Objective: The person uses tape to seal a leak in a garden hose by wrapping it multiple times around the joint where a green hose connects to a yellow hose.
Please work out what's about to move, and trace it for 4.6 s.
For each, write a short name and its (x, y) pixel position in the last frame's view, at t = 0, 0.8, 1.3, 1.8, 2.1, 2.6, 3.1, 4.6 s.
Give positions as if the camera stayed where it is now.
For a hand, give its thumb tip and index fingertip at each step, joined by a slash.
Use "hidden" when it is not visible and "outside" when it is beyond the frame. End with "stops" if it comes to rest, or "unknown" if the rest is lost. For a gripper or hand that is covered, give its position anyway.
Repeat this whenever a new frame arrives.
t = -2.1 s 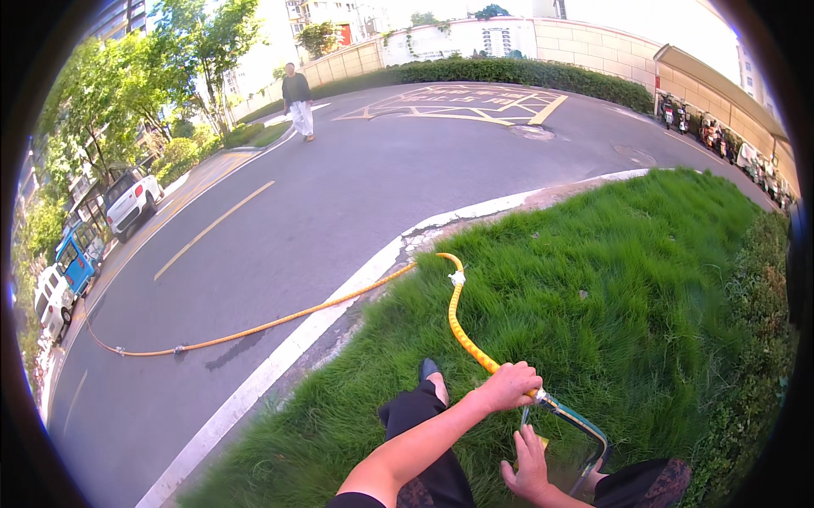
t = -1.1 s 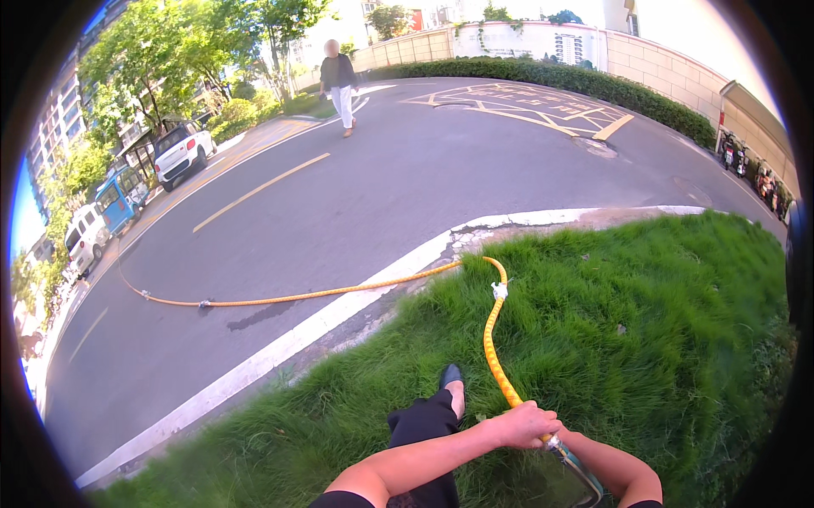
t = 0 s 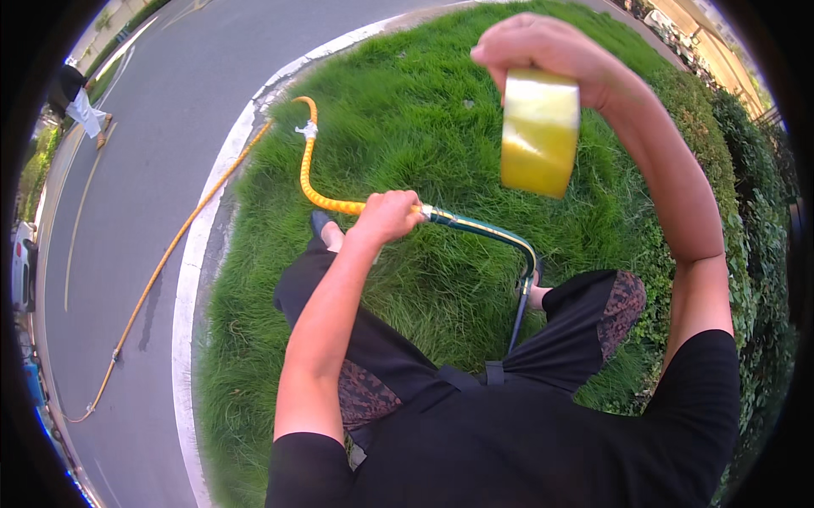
joined yellow and green garden hose: (354, 208) (367, 193) (374, 187) (374, 191) (373, 191) (365, 187) (370, 187) (373, 198)
yellowish roll of clear tape: (539, 132) (501, 203) (498, 214) stops
crumpled strip of clear tape: hidden hidden (428, 176) (449, 196) (434, 210) (407, 236) (406, 242) (442, 226)
left hand: (426, 218)/(416, 209) (431, 228)/(430, 214) (429, 232)/(433, 216) (435, 222)/(435, 210) (430, 220)/(429, 212) (436, 201)/(438, 210) (439, 192)/(438, 211) (439, 234)/(434, 215)
right hand: (483, 67)/(514, 94) (520, 238)/(509, 217) (427, 175)/(410, 199) (449, 136)/(444, 152) (402, 192)/(408, 201) (357, 268)/(371, 272) (480, 198)/(447, 198) (393, 241)/(399, 224)

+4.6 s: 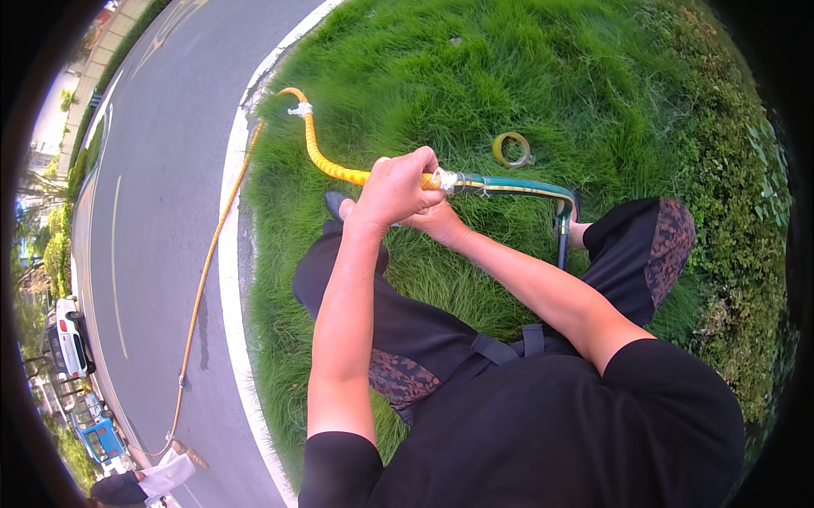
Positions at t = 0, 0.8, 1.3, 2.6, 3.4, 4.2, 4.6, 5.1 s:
joined yellow and green garden hose: (356, 177) (353, 174) (358, 179) (348, 193) (374, 187) (386, 158) (358, 160) (380, 153)
crumpled strip of clear tape: (444, 182) (452, 219) (447, 126) (443, 213) (437, 121) hidden hidden hidden
left hand: (439, 192)/(428, 174) (437, 175)/(425, 161) (449, 186)/(435, 172) (436, 189)/(419, 184) (453, 185)/(441, 182) (477, 147)/(469, 131) (483, 147)/(480, 142) (473, 140)/(464, 135)
right hand: (396, 212)/(401, 190) (460, 255)/(466, 264) (438, 97)/(450, 94) (445, 248)/(452, 218) (446, 52)/(460, 53) (473, 133)/(466, 135) (448, 146)/(440, 143) (451, 139)/(442, 135)

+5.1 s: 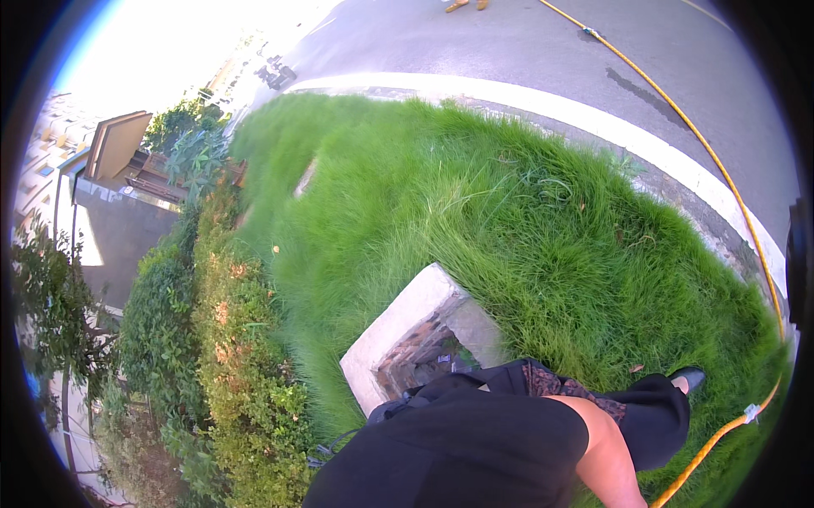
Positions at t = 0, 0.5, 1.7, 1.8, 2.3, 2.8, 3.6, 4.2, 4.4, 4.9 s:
joined yellow and green garden hose: (672, 490) (664, 494) (665, 485) (657, 485) (652, 498) (657, 493) (653, 500) (654, 501) (654, 500) (658, 484)

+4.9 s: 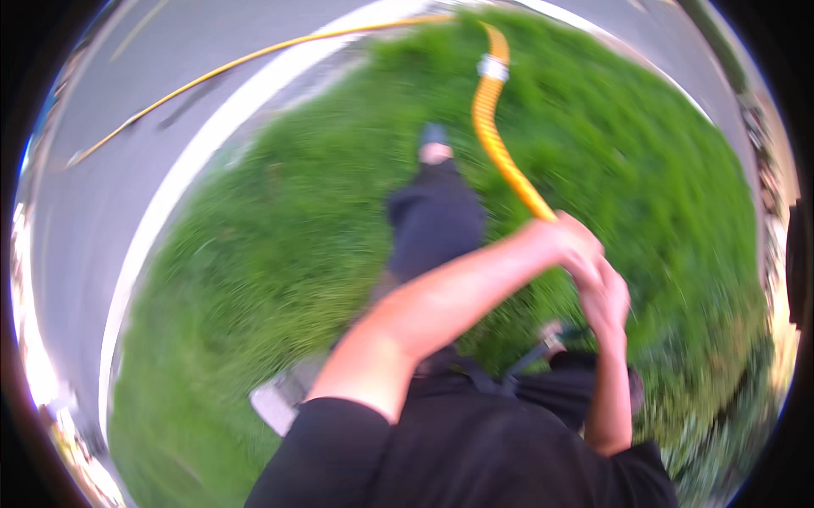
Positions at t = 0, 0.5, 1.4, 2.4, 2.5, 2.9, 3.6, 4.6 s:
joined yellow and green garden hose: (534, 201) (550, 210) (551, 202) (548, 197) (551, 193) (585, 222) (590, 227) (606, 239)
crumpled strip of clear tape: hidden (656, 266) (657, 237) (624, 234) (623, 227) (603, 228) (615, 245) (647, 266)
left hand: (588, 282)/(572, 268) (601, 293)/(609, 250) (600, 259)/(585, 256) (582, 271)/(583, 255) (583, 269)/(584, 248) (575, 192)/(570, 182) (578, 261)/(575, 268) (609, 271)/(617, 255)
right hand: (587, 272)/(593, 261) (701, 268)/(670, 228) (636, 248)/(630, 231) (594, 273)/(590, 251) (590, 281)/(591, 251) (588, 272)/(595, 244) (590, 274)/(599, 245) (634, 277)/(629, 269)

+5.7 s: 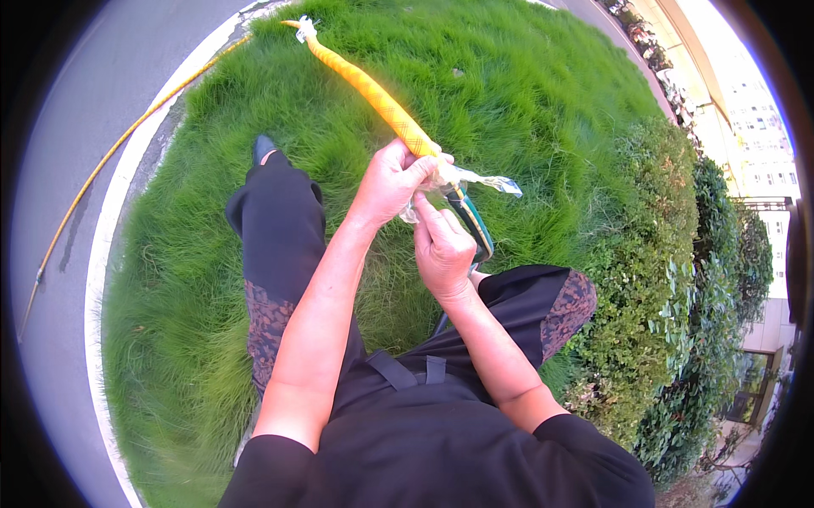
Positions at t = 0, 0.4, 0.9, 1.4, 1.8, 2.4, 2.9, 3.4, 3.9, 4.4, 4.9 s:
joined yellow and green garden hose: (413, 136) (426, 145) (424, 145) (423, 140) (417, 143) (414, 142) (423, 158) (433, 143) (421, 140) (390, 153) (349, 153)
crumpled strip of clear tape: (471, 178) (473, 173) (470, 165) (433, 192) (423, 199) (431, 174) (436, 186) (447, 175) (433, 166) (415, 173) (370, 171)
left hand: (434, 161)/(437, 151) (442, 183)/(443, 149) (436, 174)/(434, 150) (437, 175)/(430, 158) (427, 192)/(423, 199) (424, 164)/(421, 151) (447, 179)/(467, 184) (429, 164)/(469, 164) (449, 166)/(445, 154) (425, 167)/(424, 160) (383, 163)/(385, 175)
right hand: (419, 214)/(418, 199) (410, 233)/(433, 189) (436, 242)/(450, 193) (441, 179)/(439, 156) (439, 180)/(437, 154) (439, 191)/(435, 152) (452, 223)/(425, 180) (449, 204)/(446, 167) (446, 180)/(442, 148) (436, 158)/(446, 156) (457, 185)/(462, 187)

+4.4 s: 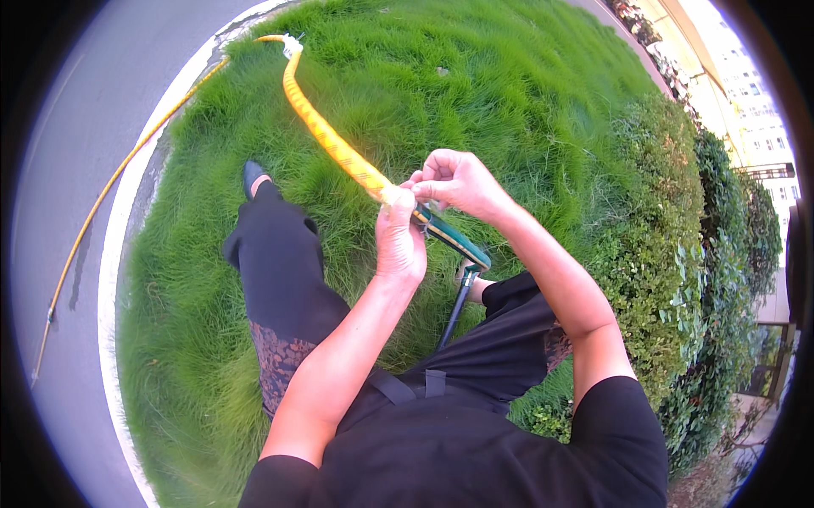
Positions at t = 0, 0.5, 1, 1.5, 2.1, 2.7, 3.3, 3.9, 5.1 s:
joined yellow and green garden hose: (370, 179) (330, 182) (319, 177) (351, 172) (346, 167) (373, 164) (385, 160) (371, 161) (381, 164)
yellowish roll of clear tape: hidden (440, 194) (441, 151) (408, 176) (423, 185) (457, 185) (443, 152) (425, 125) (473, 206)
crumpled strip of clear tape: (399, 197) (353, 198) (341, 192) (376, 191) (372, 182) (403, 199) (409, 190) (403, 179) (406, 189)
left hand: (407, 192)/(408, 181) (365, 188)/(370, 199) (346, 184)/(356, 190) (384, 191)/(385, 185) (384, 176)/(378, 170) (412, 187)/(403, 181) (433, 187)/(425, 180) (417, 184)/(411, 172) (431, 202)/(432, 184)
right hand: (421, 177)/(432, 173) (454, 190)/(460, 191) (454, 161)/(449, 172) (437, 168)/(437, 188) (451, 214)/(457, 219) (541, 124)/(549, 129) (411, 3)/(401, 9) (451, 79)/(447, 80) (375, 247)/(367, 245)

